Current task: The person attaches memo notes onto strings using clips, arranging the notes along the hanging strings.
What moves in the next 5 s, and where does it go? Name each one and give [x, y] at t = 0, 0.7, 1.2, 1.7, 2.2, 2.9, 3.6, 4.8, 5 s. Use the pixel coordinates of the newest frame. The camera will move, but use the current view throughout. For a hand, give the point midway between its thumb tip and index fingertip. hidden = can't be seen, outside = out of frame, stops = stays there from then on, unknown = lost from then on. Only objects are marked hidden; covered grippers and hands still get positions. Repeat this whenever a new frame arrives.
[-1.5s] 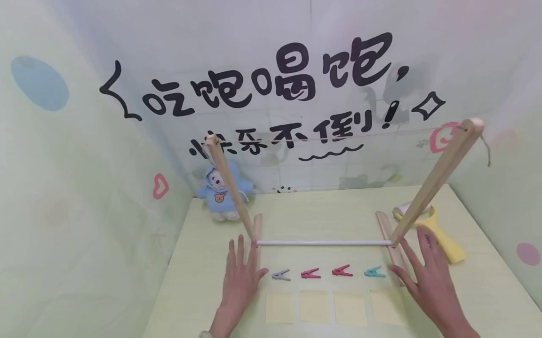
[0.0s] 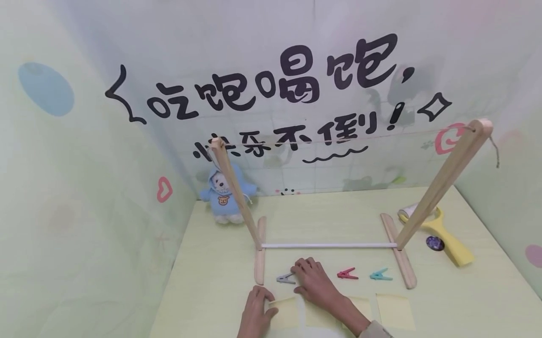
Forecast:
gray clip: [285, 279] [287, 276] [292, 257] [305, 214] [291, 137] [273, 136] [266, 143] stops
yellow memo note: [285, 313] [278, 310] [275, 289] [280, 242] [280, 174] [276, 162] [273, 161] stops
left hand: [278, 307] [275, 298] [267, 279] [268, 232] [266, 164] [258, 150] [256, 151] [260, 165] [261, 170]
right hand: [294, 284] [294, 277] [297, 257] [307, 212] [295, 130] [273, 128] [264, 136] [359, 257] [371, 265]

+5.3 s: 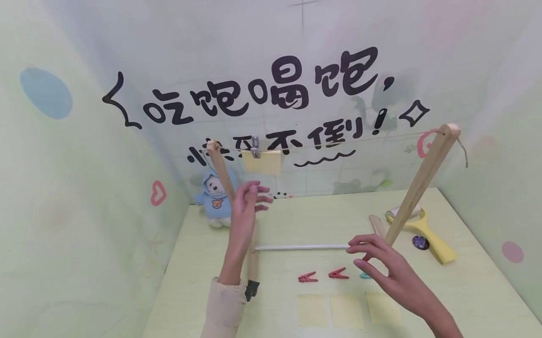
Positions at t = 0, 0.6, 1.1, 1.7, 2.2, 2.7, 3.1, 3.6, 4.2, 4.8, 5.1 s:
red clip: [307, 278] [307, 278] [307, 278] [308, 278] [308, 278] [317, 268] [323, 253] [331, 177] [318, 136] [310, 141] [306, 142]
yellow memo note: [312, 310] [312, 310] [312, 310] [314, 309] [313, 308] [308, 292] [302, 276] [310, 198] [314, 167] stops
left hand: [260, 187] [304, 289] [304, 300] [305, 305] [304, 303] [299, 293] [293, 270] [297, 194] [298, 163] [296, 159] [295, 160]
right hand: [354, 262] [334, 264] [316, 280] [315, 282] [315, 282] [316, 266] [326, 252] [338, 174] [321, 129] [311, 137] [308, 140]

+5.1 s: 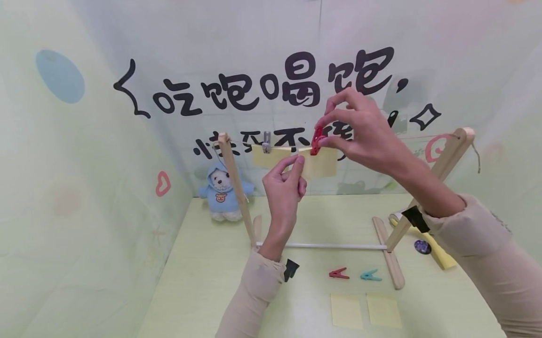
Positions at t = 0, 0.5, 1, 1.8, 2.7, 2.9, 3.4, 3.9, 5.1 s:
red clip: [339, 274] [339, 274] [339, 274] [339, 274] [339, 274] [339, 274] [340, 273] [343, 271] [392, 141]
yellow memo note: [346, 311] [346, 311] [346, 311] [346, 311] [346, 311] [346, 311] [349, 307] [348, 307] [366, 178]
left hand: [306, 157] [306, 160] [305, 164] [307, 182] [338, 295] [339, 297] [338, 302] [337, 302] [350, 174]
right hand: [321, 138] [327, 138] [387, 178] [389, 251] [357, 271] [348, 272] [348, 276] [350, 273] [402, 135]

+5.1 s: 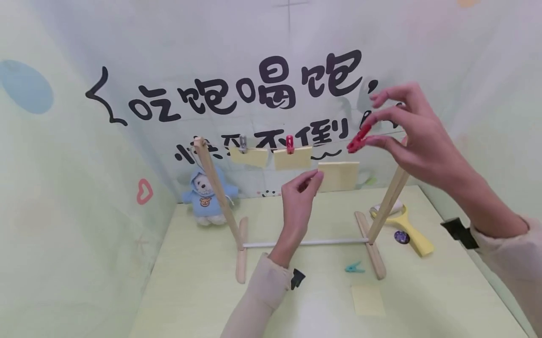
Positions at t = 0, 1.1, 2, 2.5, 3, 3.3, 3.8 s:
red clip: [359, 140] [332, 139] [331, 146] stops
yellow memo note: [339, 177] [340, 161] [339, 157] [337, 150] stops
left hand: [325, 173] [327, 158] [328, 167] [332, 183] unknown
right hand: [365, 135] [335, 138] [385, 192] [391, 230] [376, 251] [365, 264] [361, 271]

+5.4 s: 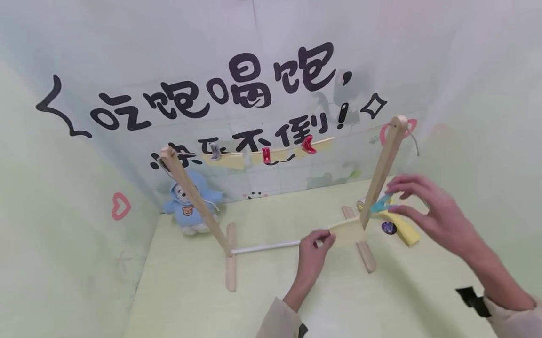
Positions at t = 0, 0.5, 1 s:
turquoise clip: [380, 204] [386, 126] [371, 119]
yellow memo note: [347, 232] [362, 163] [362, 150]
left hand: [338, 236] [347, 165] [348, 152]
right hand: [389, 202] [399, 119] [381, 117]

